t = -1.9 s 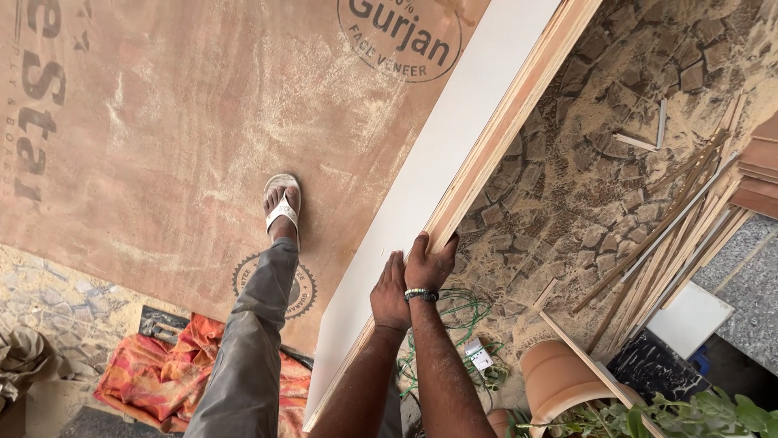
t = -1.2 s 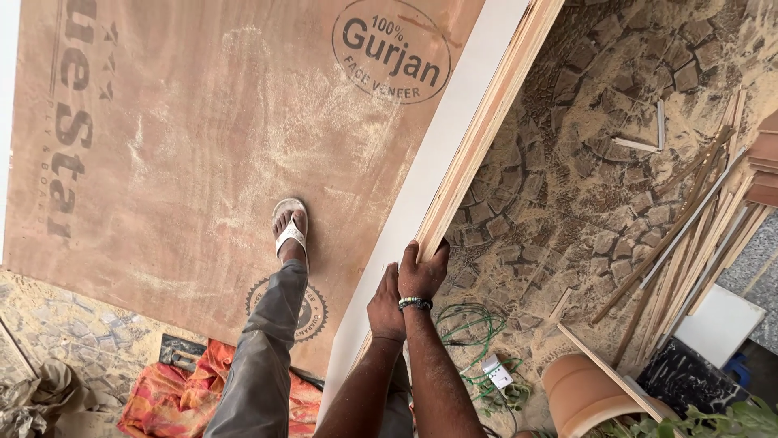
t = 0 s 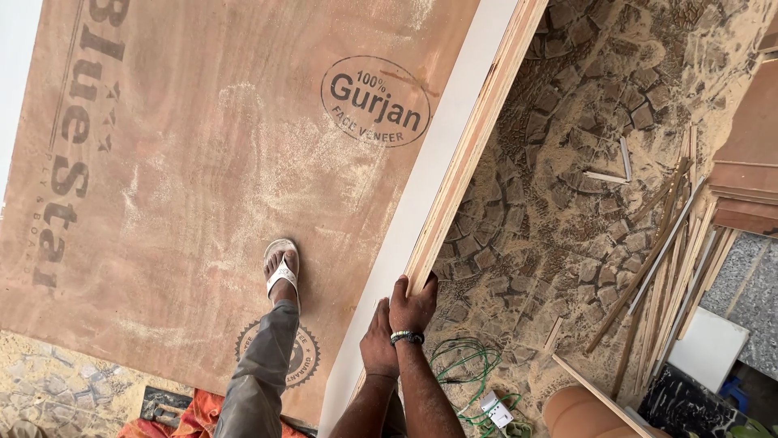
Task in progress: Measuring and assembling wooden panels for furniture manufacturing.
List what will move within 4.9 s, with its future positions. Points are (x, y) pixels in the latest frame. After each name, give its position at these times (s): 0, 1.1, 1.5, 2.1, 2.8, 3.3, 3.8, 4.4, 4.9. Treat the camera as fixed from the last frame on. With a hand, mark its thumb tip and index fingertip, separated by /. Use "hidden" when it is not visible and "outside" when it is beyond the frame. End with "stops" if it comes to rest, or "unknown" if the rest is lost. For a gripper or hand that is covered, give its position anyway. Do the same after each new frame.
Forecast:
long white-laminated plywood panel: (440, 195) (441, 196) (436, 201) (432, 205) (430, 208) (425, 217) (429, 219) (407, 160) (417, 156)
left hand: (413, 323)/(383, 298) (411, 322)/(384, 298) (414, 321)/(384, 296) (413, 320)/(381, 293) (414, 319)/(382, 293) (415, 318)/(382, 292) (414, 312)/(386, 288) (387, 321)/(369, 306) (410, 331)/(380, 313)
right hand: (404, 277)/(425, 271) (404, 276)/(426, 271) (403, 276)/(424, 270) (401, 274)/(423, 270) (403, 272)/(425, 266) (404, 270)/(428, 264) (406, 266)/(426, 262) (386, 271)/(410, 255) (425, 311)/(427, 293)

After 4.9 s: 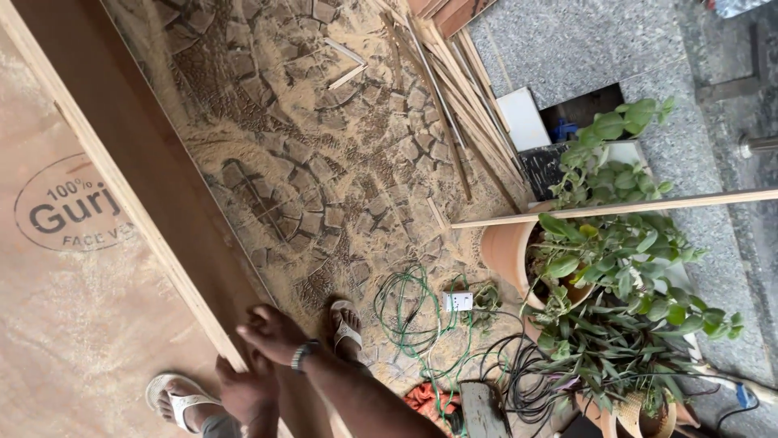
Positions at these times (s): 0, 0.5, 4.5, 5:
long white-laminated plywood panel: (152, 201) (199, 216) hidden hidden
left hand: (262, 354)/(225, 357) (280, 357)/(252, 354) unknown
right hand: (243, 329)/(255, 310) (400, 352)/(409, 339) (409, 239)/(412, 223) (388, 245)/(392, 227)

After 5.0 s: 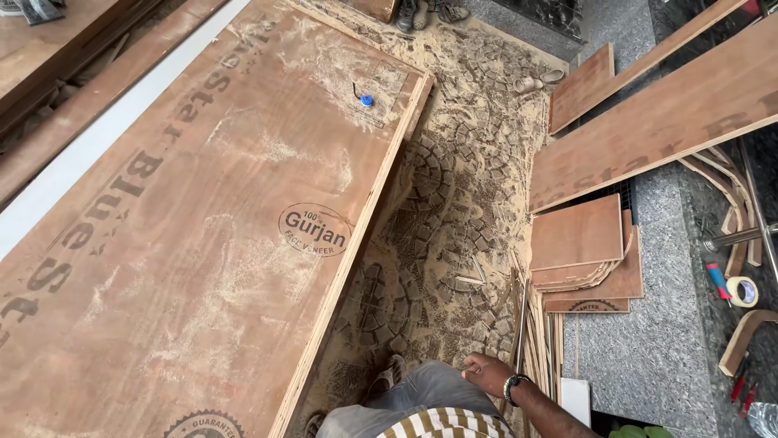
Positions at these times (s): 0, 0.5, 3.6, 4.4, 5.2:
long white-laminated plywood panel: hidden (364, 245) hidden (338, 259) (338, 259)
small metal nails: hidden hidden outside (420, 41) hidden
right hand: (465, 372)/(469, 364) (502, 244)/(498, 242) outside (425, 41)/(421, 44) (438, 24)/(436, 27)

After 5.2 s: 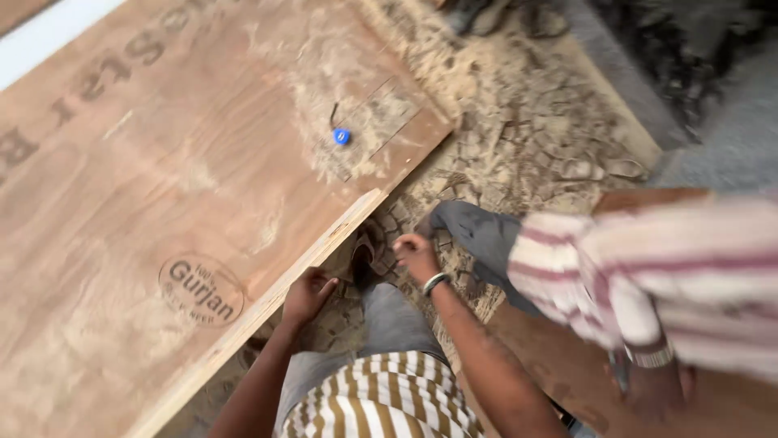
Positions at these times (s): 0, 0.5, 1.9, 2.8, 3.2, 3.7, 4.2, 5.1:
long white-laminated plywood panel: (261, 314) (267, 328) (278, 325) stops
left hand: (334, 277)/(321, 269) (378, 235)/(353, 209) (382, 224)/(360, 202) stops
right hand: (393, 245)/(392, 243) (408, 190)/(407, 188) (400, 201)/(397, 185) (389, 199)/(397, 186) (390, 198)/(396, 184) (390, 198)/(396, 184) (391, 199)/(397, 186) (403, 180)/(401, 185)

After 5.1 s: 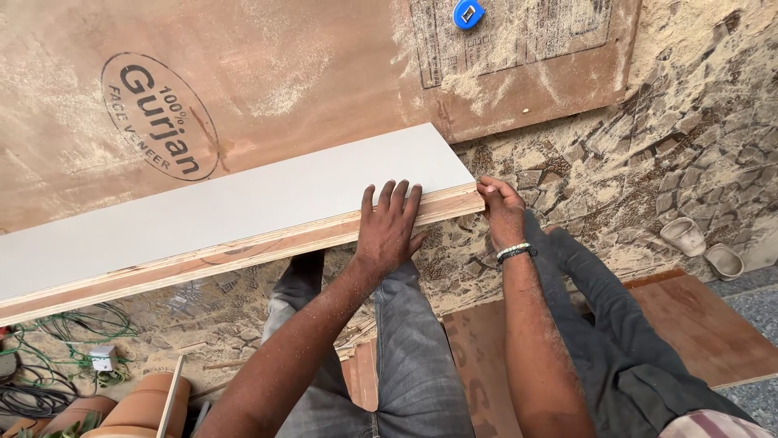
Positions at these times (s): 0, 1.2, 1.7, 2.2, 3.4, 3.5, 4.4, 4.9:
long white-laminated plywood panel: (237, 227) outside stops
small metal nails: hidden hidden hidden hidden outside outside outside (422, 407)
left hand: (424, 238)/(414, 187) (233, 361)/(222, 361) unknown
right hand: (494, 182)/(484, 177) (494, 212)/(479, 199) (457, 251)/(458, 233) (404, 301)/(420, 278) outside outside outside outside

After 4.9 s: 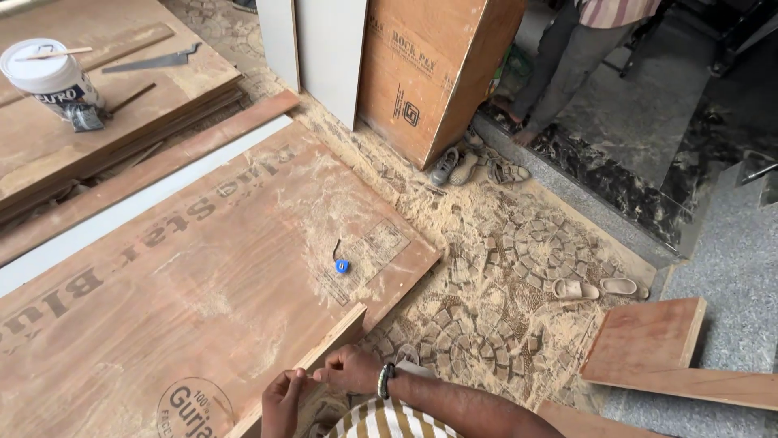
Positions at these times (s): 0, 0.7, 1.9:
small metal nails: (309, 374) (333, 332) (326, 323)
left hand: (300, 369)/(308, 374) (322, 337)/(329, 346) (321, 328)/(325, 338)
right hand: (317, 373)/(336, 378) (338, 329)/(350, 331) (335, 321)/(333, 320)

